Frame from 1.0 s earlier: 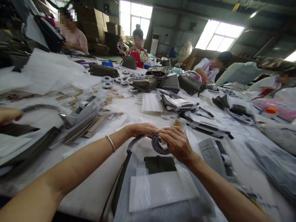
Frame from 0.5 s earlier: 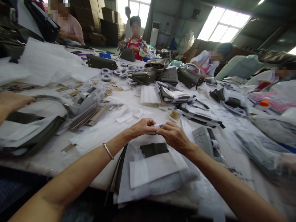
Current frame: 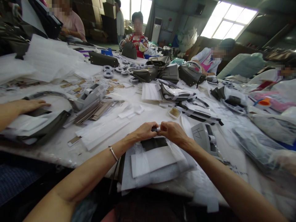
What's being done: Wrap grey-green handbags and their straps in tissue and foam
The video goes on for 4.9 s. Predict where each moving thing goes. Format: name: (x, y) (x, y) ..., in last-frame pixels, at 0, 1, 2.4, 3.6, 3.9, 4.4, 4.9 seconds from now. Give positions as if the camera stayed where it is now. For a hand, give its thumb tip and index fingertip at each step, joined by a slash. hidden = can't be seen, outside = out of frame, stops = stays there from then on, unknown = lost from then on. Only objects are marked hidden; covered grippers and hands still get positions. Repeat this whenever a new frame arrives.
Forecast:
grey-green handbag wrapped in tissue and foam: (155, 159) (154, 156) (148, 154) (155, 158) (156, 157) (159, 156) (160, 147)
coiled tissue-wrapped strap: (157, 130) (158, 130) (163, 131) (157, 130) (159, 128) (153, 129) (159, 125)
left hand: (158, 133)/(159, 131) (159, 134)/(160, 133) (161, 133)/(159, 131) (155, 132)/(158, 132) (156, 131)/(157, 132) (156, 132)/(154, 123) (151, 123)/(146, 114)
right hand: (160, 132)/(162, 132) (161, 133)/(161, 132) (231, 160)/(229, 161) (156, 127)/(156, 127) (156, 125)/(158, 123) (155, 130)/(153, 130) (153, 123)/(154, 121)

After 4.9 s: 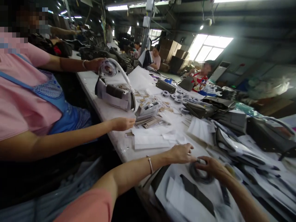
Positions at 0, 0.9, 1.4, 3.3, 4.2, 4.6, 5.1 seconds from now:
grey-green handbag wrapped in tissue and foam: (190, 200) (193, 211) stops
hang tags on a string: hidden hidden hidden (168, 107) (181, 153) (185, 172) (199, 183)
left hand: (197, 162)/(193, 149) (155, 148)/(157, 149) (137, 151)/(139, 152) (176, 95)/(174, 95) (186, 134)/(186, 131) (194, 153)/(192, 147) (204, 163)/(202, 179)
right hand: (196, 164)/(196, 162) (200, 168)/(202, 158) (152, 205)/(153, 172) (150, 181)/(152, 182) (199, 173)/(201, 164) (194, 166)/(191, 165) (223, 178)/(217, 176)

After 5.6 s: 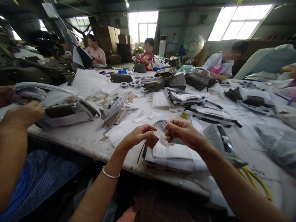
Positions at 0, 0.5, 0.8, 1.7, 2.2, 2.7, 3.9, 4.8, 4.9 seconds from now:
hang tags on a string: (157, 138) (167, 141) (168, 139) (166, 150) (164, 148) (170, 170) (165, 137) (157, 133) (158, 134)
left hand: (155, 134)/(157, 131) (169, 141)/(168, 130) (162, 133)/(159, 135) (168, 139)/(169, 142) (167, 151)/(162, 146) (173, 162)/(173, 159) (150, 128)/(153, 128) (149, 128)/(150, 129) (149, 128)/(150, 129)
right hand: (167, 124)/(168, 130) (170, 121)/(170, 128) (178, 119)/(175, 124) (172, 123)/(171, 129) (175, 123)/(175, 125) (162, 131)/(165, 137) (153, 127)/(153, 128) (152, 126)/(154, 130) (152, 128)/(153, 129)

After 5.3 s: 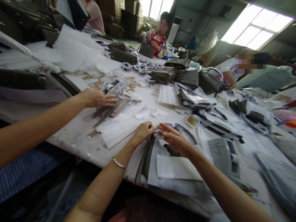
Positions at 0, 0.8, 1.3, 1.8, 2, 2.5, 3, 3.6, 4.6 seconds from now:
hang tags on a string: (162, 140) (156, 133) (149, 131) (151, 132) (152, 130) (152, 127) (149, 128) (148, 127) (149, 138)
left hand: (153, 128)/(152, 130) (154, 127)/(151, 129) (155, 119)/(151, 125) (153, 128)/(155, 128) (152, 127)/(150, 124) (150, 126)/(146, 129) (147, 125)/(144, 129) (149, 124)/(149, 126) (174, 181)/(179, 164)
right hand: (164, 131)/(159, 126) (156, 129)/(157, 129) (151, 130)/(153, 132) (151, 129)/(152, 128) (152, 129)/(154, 128) (151, 129)/(151, 129) (154, 131)/(151, 129) (157, 130)/(152, 126) (177, 187)/(178, 158)

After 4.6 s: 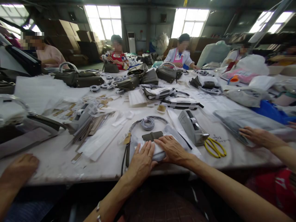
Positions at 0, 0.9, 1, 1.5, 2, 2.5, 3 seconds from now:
grey-green handbag wrapped in tissue and foam: (155, 146) (156, 147) (156, 147) (156, 146) (157, 147) (154, 148) (159, 130)
coiled tissue-wrapped strap: (148, 123) (148, 123) (148, 123) (148, 123) (148, 123) (147, 124) (157, 107)
left hand: (155, 160)/(155, 145) (169, 159)/(174, 147) (169, 157)/(173, 148) (172, 169)/(172, 149) (145, 148)/(142, 134) (134, 152)/(132, 144) (127, 147)/(138, 134)
right hand: (158, 163)/(153, 141) (169, 129)/(170, 128) (169, 128)/(170, 127) (168, 130)/(168, 122) (190, 144)/(186, 147) (171, 147)/(166, 154) (176, 126)/(179, 124)

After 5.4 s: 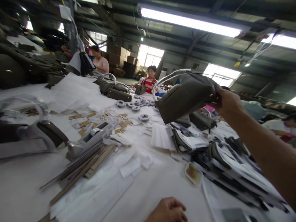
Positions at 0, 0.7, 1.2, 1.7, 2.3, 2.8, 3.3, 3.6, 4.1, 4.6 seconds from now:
grey-green handbag with gold clasp: (186, 99) outside outside outside outside outside outside outside outside outside
right hand: (214, 86)/(213, 89) outside outside unknown

